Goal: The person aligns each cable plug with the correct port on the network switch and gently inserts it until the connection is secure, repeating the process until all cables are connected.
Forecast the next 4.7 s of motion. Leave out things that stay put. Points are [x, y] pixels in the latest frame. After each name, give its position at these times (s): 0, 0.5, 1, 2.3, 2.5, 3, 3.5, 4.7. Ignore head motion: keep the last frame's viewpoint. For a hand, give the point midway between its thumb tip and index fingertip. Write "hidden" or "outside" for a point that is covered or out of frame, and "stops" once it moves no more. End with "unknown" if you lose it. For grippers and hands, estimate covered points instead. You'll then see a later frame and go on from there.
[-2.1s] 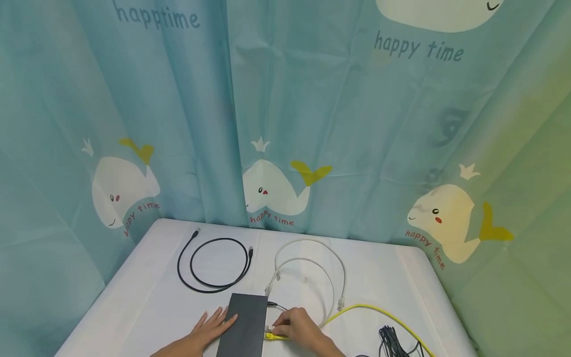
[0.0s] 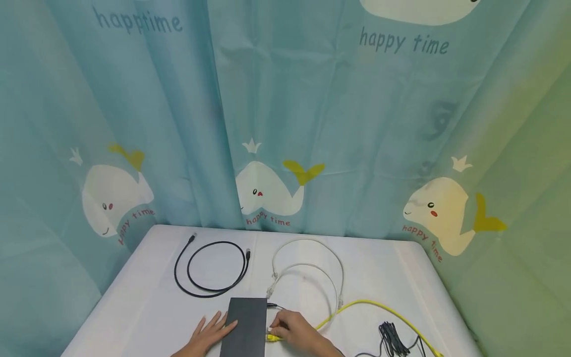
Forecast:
light gray ethernet cable: [314, 240] [314, 240] [314, 240] [314, 240] [318, 242] [335, 244] [335, 244] [325, 255]
right hand: [269, 333] [270, 333] [273, 326] [337, 306] [336, 310] [340, 297] [352, 283] [337, 281]

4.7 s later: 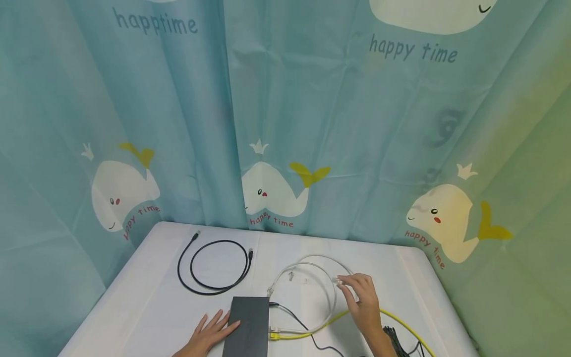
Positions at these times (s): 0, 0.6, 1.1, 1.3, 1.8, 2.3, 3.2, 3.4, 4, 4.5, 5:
light gray ethernet cable: [328, 257] [329, 264] [330, 268] [331, 269] [331, 272] stops
right hand: [339, 283] [301, 310] [281, 323] [276, 327] [273, 325] [275, 319] [274, 325] stops

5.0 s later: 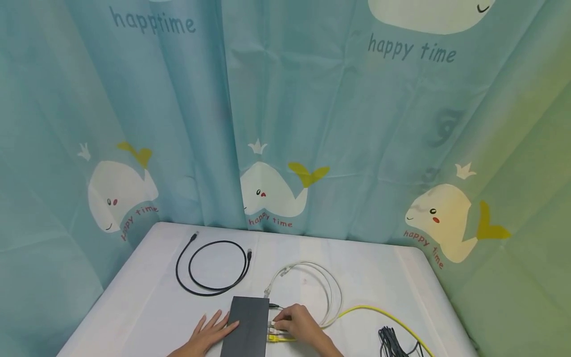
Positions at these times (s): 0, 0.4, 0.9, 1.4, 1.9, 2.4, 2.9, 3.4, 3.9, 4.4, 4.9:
right hand: [272, 328] [272, 327] [272, 327] [271, 327] [271, 327] [270, 327] [271, 327] [271, 320] [271, 298] [261, 286] [257, 279]

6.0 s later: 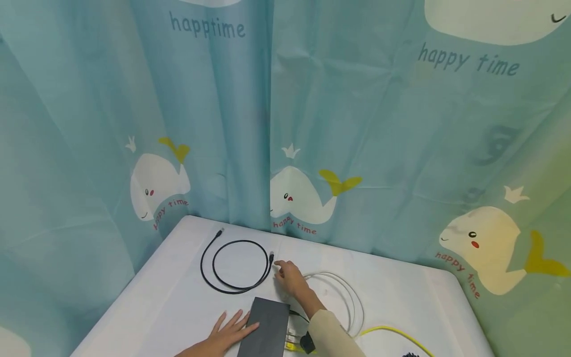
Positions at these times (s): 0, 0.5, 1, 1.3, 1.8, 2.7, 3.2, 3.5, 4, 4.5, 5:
black ethernet cable: [238, 265] [238, 265] [238, 265] [238, 265] [239, 264] [240, 265] [242, 268] [252, 268] [268, 271] [276, 271] [280, 272]
right hand: [274, 271] [273, 273] [273, 273] [270, 272] [269, 275] [275, 271] [283, 269] [294, 257] [305, 248] [310, 247] [329, 247]

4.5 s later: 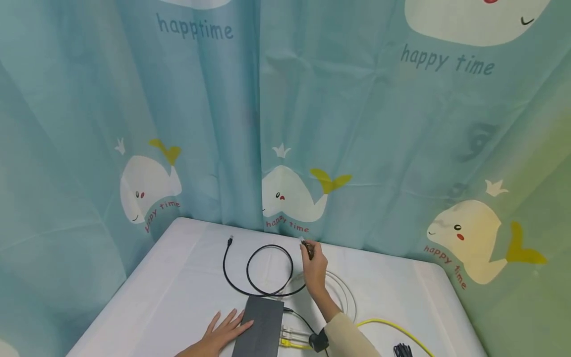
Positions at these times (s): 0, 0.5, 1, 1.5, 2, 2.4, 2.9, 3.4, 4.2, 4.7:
black ethernet cable: [269, 269] [273, 269] [280, 268] [284, 272] [281, 277] [277, 284] [277, 286] [279, 287] [290, 284] [314, 281]
right hand: [302, 244] [321, 244] [344, 246] [344, 259] [319, 290] [311, 314] [301, 345] outside [347, 288] [392, 275]

